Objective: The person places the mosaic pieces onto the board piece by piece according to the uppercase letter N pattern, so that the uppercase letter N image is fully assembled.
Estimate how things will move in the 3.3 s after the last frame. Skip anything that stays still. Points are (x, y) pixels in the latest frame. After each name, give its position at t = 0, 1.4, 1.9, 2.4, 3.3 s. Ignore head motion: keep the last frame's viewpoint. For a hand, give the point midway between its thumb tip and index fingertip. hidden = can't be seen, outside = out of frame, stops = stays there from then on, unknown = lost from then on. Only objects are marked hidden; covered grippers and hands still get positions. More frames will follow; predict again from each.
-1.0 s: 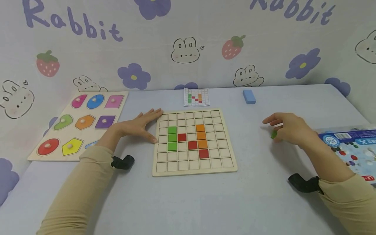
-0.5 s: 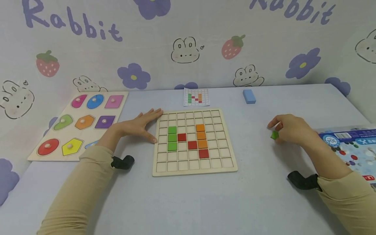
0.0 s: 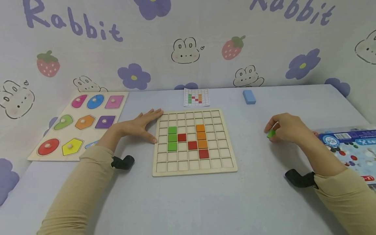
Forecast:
green square mosaic tile: (271, 134) (215, 130) (188, 139) (173, 152) (172, 156)
right hand: (264, 133) (216, 127) (191, 137) (176, 146) (176, 151)

